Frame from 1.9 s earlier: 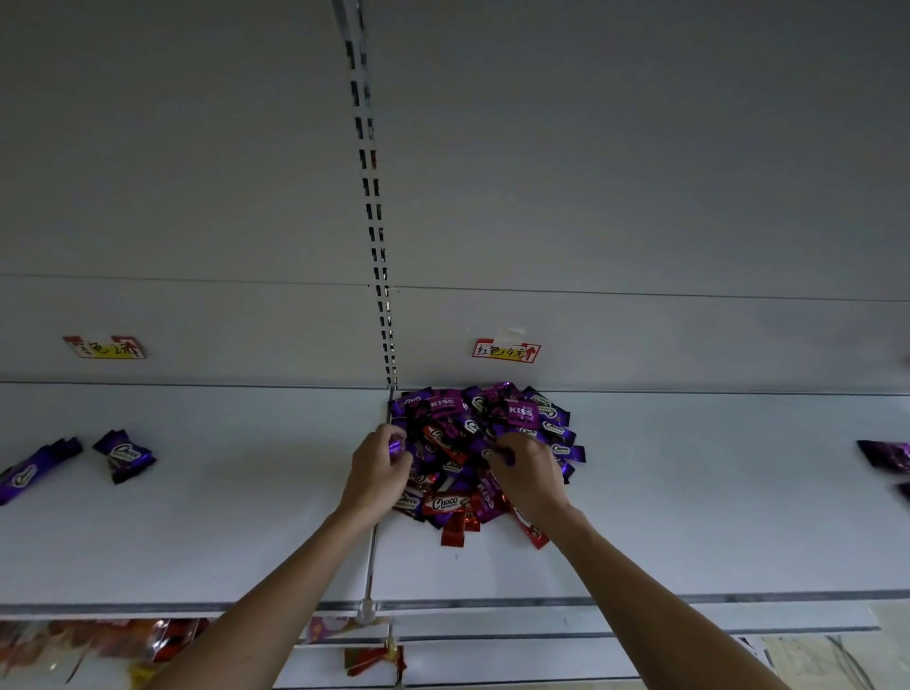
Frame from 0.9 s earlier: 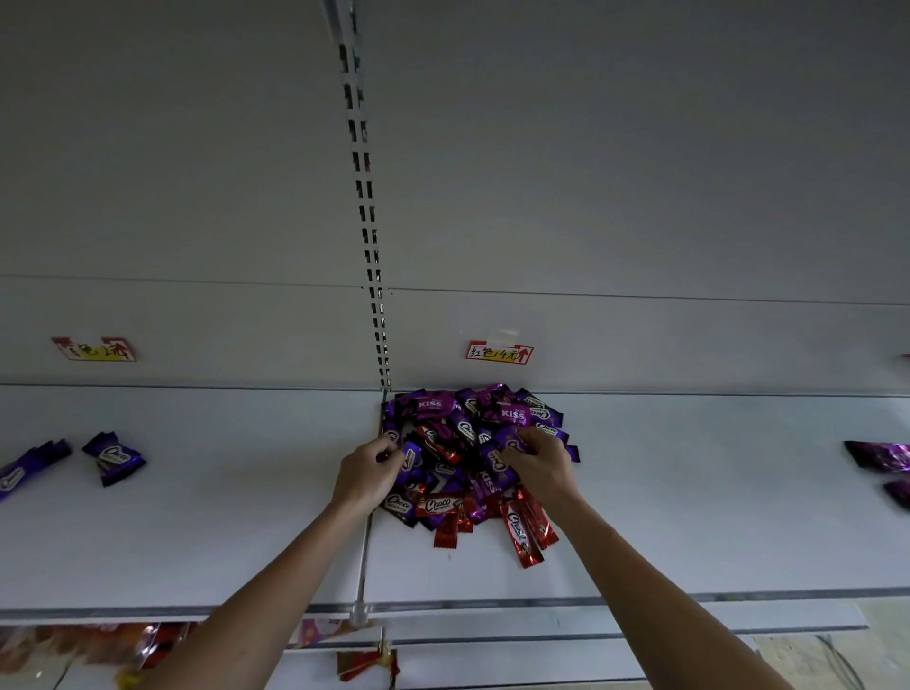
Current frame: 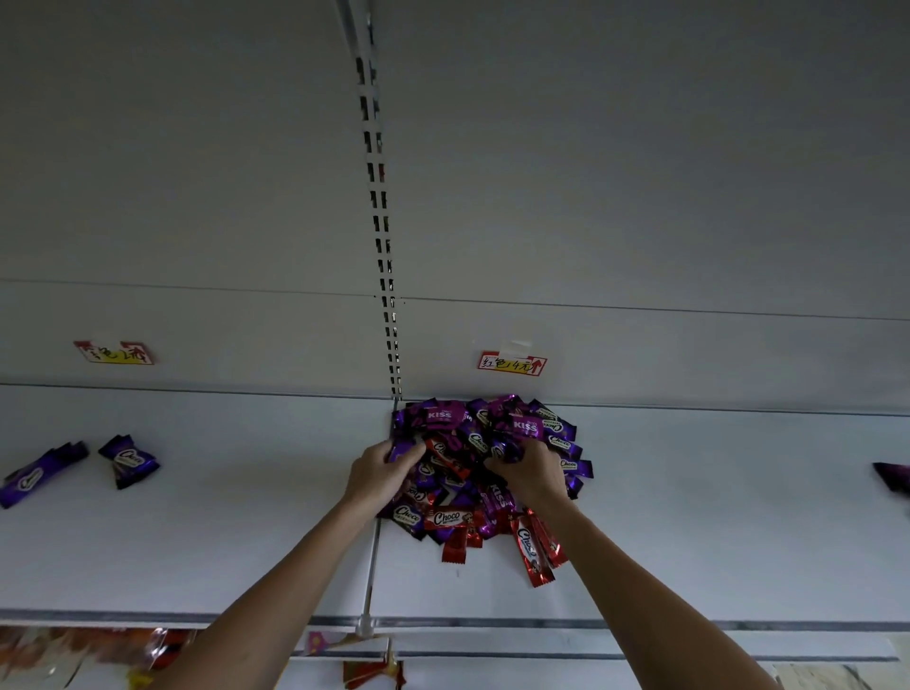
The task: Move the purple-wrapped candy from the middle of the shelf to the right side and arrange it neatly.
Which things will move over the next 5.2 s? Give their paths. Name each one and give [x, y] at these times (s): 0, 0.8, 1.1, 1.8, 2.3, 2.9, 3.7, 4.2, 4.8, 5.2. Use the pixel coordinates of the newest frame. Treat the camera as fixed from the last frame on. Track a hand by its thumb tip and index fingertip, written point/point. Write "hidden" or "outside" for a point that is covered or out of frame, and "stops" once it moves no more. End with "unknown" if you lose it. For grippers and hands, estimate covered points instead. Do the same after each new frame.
bunch of purple Choco candies: [401, 450] [398, 455] [380, 464] [234, 564] outside outside outside outside outside outside
bunch of purple Choco candies: [508, 450] [532, 455] [525, 459] [448, 515] [239, 581] outside outside outside [63, 463] [68, 454]
left hand: [422, 446]/[415, 466] [410, 454]/[408, 464] [395, 466]/[401, 448] [260, 557]/[260, 517] outside outside outside outside outside outside
right hand: [485, 459]/[505, 462] [527, 451]/[519, 463] [515, 453]/[507, 456] [424, 521]/[418, 485] [227, 575]/[214, 557] outside outside outside/[14, 422] [75, 490]/[95, 437] [85, 464]/[107, 430]

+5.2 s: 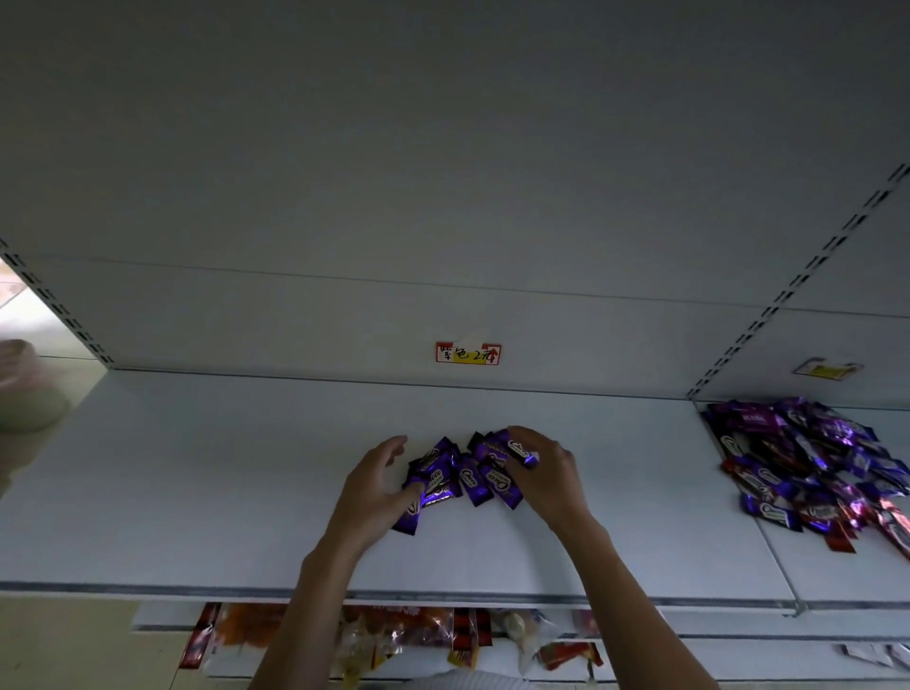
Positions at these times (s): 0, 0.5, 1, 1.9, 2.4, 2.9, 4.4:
left hand: [421, 482]/[407, 434] [408, 419]/[412, 391] [628, 537]/[651, 512] outside outside [884, 491]/[891, 466] [840, 489]/[805, 469]
right hand: [509, 459]/[506, 428] [710, 503]/[715, 471] outside outside outside outside [824, 429]/[823, 415]

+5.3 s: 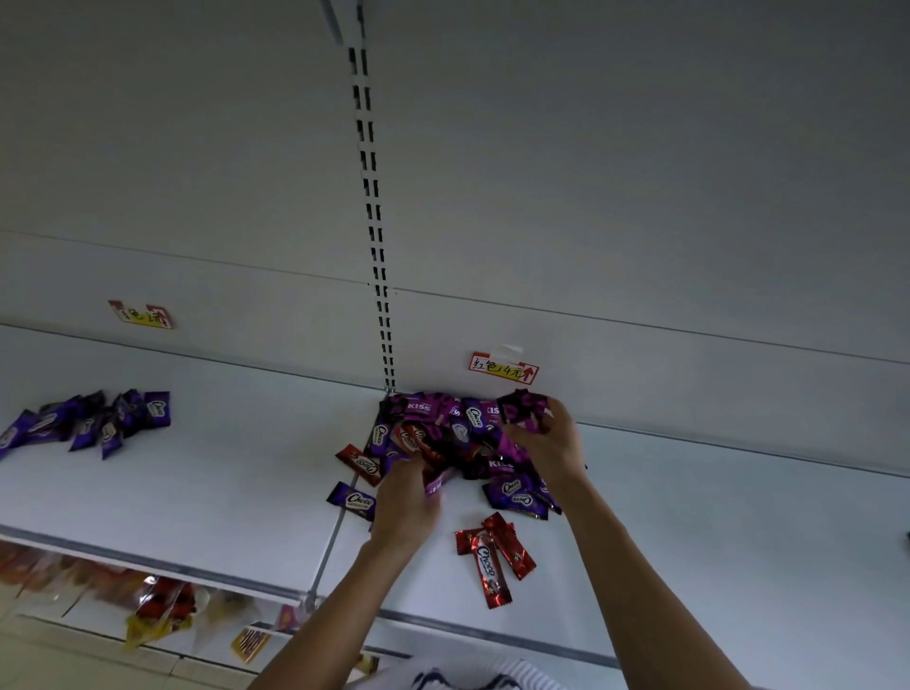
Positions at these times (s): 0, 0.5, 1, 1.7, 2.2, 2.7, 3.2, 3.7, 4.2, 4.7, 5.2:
bunch of magenta KISS candies: [434, 479] [421, 463] [403, 476] [469, 454] outside outside outside outside outside stops
bunch of magenta KISS candies: [523, 427] [533, 463] [535, 472] outside outside outside outside outside outside outside outside
left hand: [442, 486]/[433, 478] [445, 452]/[425, 412] [416, 463]/[394, 397] [496, 478]/[515, 416] outside outside outside outside outside outside outside
right hand: [500, 427]/[520, 402] [509, 461]/[509, 457] [509, 477]/[523, 430] outside/[829, 638] outside outside outside outside outside outside outside

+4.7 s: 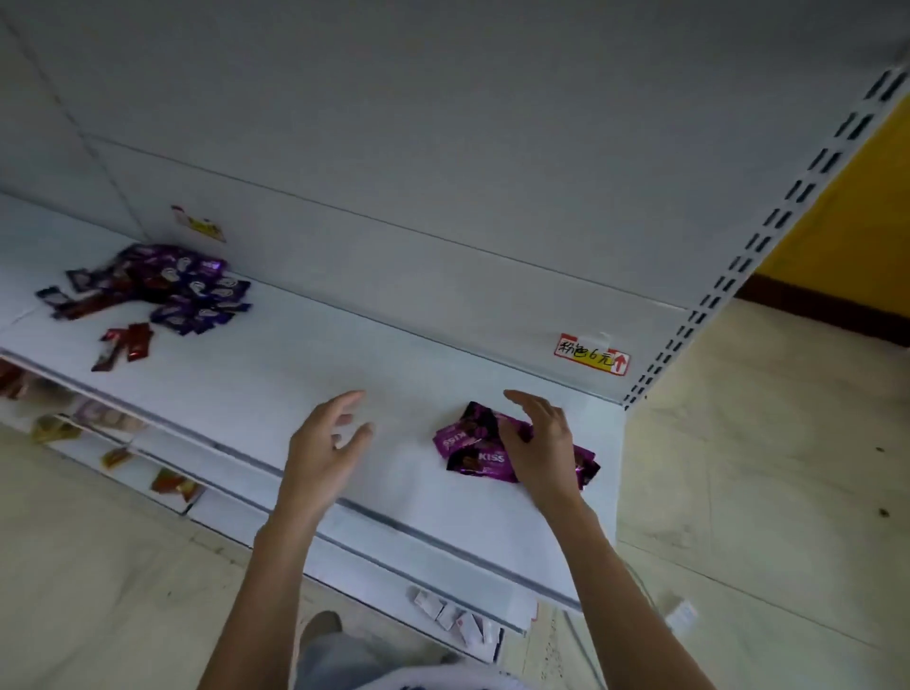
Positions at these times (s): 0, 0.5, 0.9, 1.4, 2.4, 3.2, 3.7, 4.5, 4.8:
handful of purple Choco candies: hidden hidden hidden hidden outside [36, 282] [60, 268] [78, 265] [73, 262]
handful of purple Choco candies: hidden hidden hidden hidden hidden [178, 310] [151, 310] [181, 309] [174, 305]
left hand: [369, 421]/[369, 390] outside outside outside outside [41, 308]/[72, 285] [84, 286]/[98, 273] [107, 285]/[111, 263] [97, 278]/[113, 262]
right hand: [505, 422]/[504, 393] [317, 400]/[312, 359] [63, 404]/[61, 355] outside outside [171, 326]/[194, 293] [144, 318]/[158, 301] [168, 317]/[198, 307] [159, 318]/[195, 287]

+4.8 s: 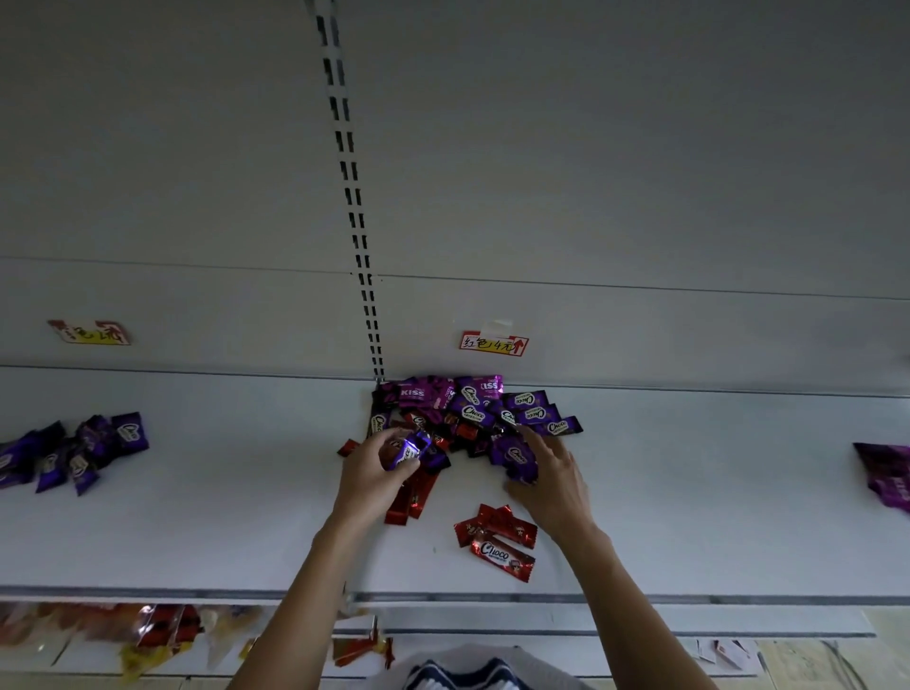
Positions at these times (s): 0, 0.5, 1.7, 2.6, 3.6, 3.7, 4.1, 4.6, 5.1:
handful of purple Choco candies: [405, 450] [402, 458] [443, 441] outside outside outside outside outside outside
handful of purple Choco candies: [513, 455] [513, 471] [548, 467] [115, 555] [82, 416] [91, 418] [115, 428] stops
left hand: [417, 457]/[404, 429] [408, 451]/[409, 450] [450, 434]/[450, 445] outside outside outside outside outside outside
right hand: [506, 478]/[521, 425] [504, 475]/[506, 456] [538, 458]/[557, 485] [55, 574]/[74, 592] [42, 415]/[56, 433] [58, 412]/[60, 433] [55, 424]/[97, 399] [32, 439]/[51, 420] [29, 530]/[68, 490]

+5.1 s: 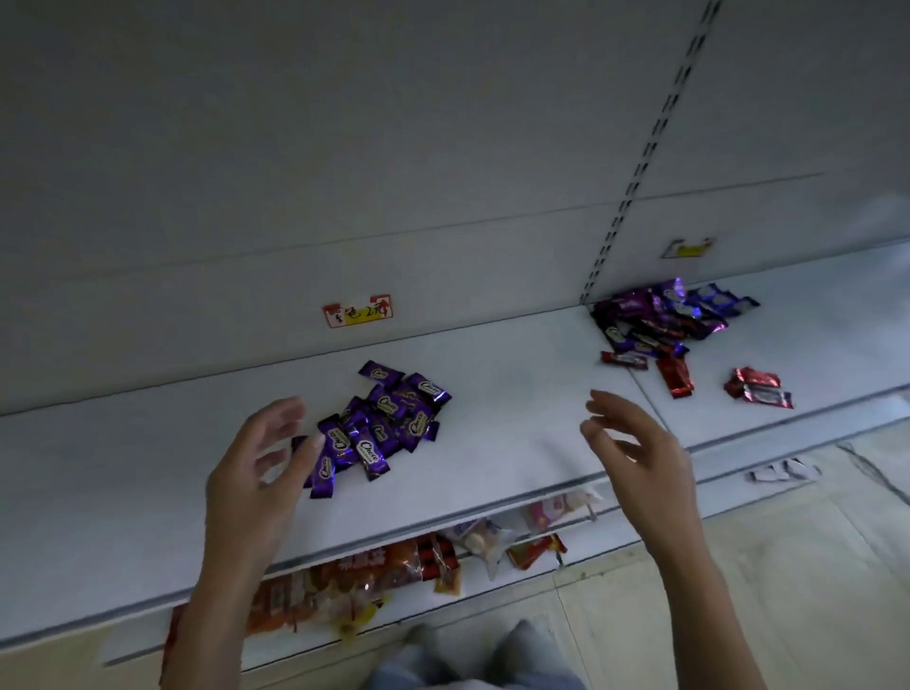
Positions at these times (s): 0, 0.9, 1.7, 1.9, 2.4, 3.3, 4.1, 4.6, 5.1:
small bunch of purple Choco candies: [721, 300] [721, 300] [721, 300] [721, 300] [718, 299] [714, 301] [717, 299] [734, 303] [741, 306]
purple Choco candy packet: hidden hidden [710, 296] [710, 296] [710, 296] [693, 309] [693, 286] [722, 306] [728, 306]
left hand: [320, 435]/[310, 400] [738, 439]/[741, 406] [766, 279]/[703, 268] [699, 292]/[675, 282] [689, 318]/[681, 304] [680, 317]/[667, 295] [692, 291]/[661, 285] [711, 310]/[701, 303] [704, 309]/[700, 298]
right hand: [586, 421]/[586, 390] outside [864, 302]/[860, 281] [814, 279]/[807, 260] [723, 316]/[707, 289] [733, 306]/[728, 311] [720, 313]/[737, 317] [740, 309]/[758, 318] [753, 309]/[759, 319]

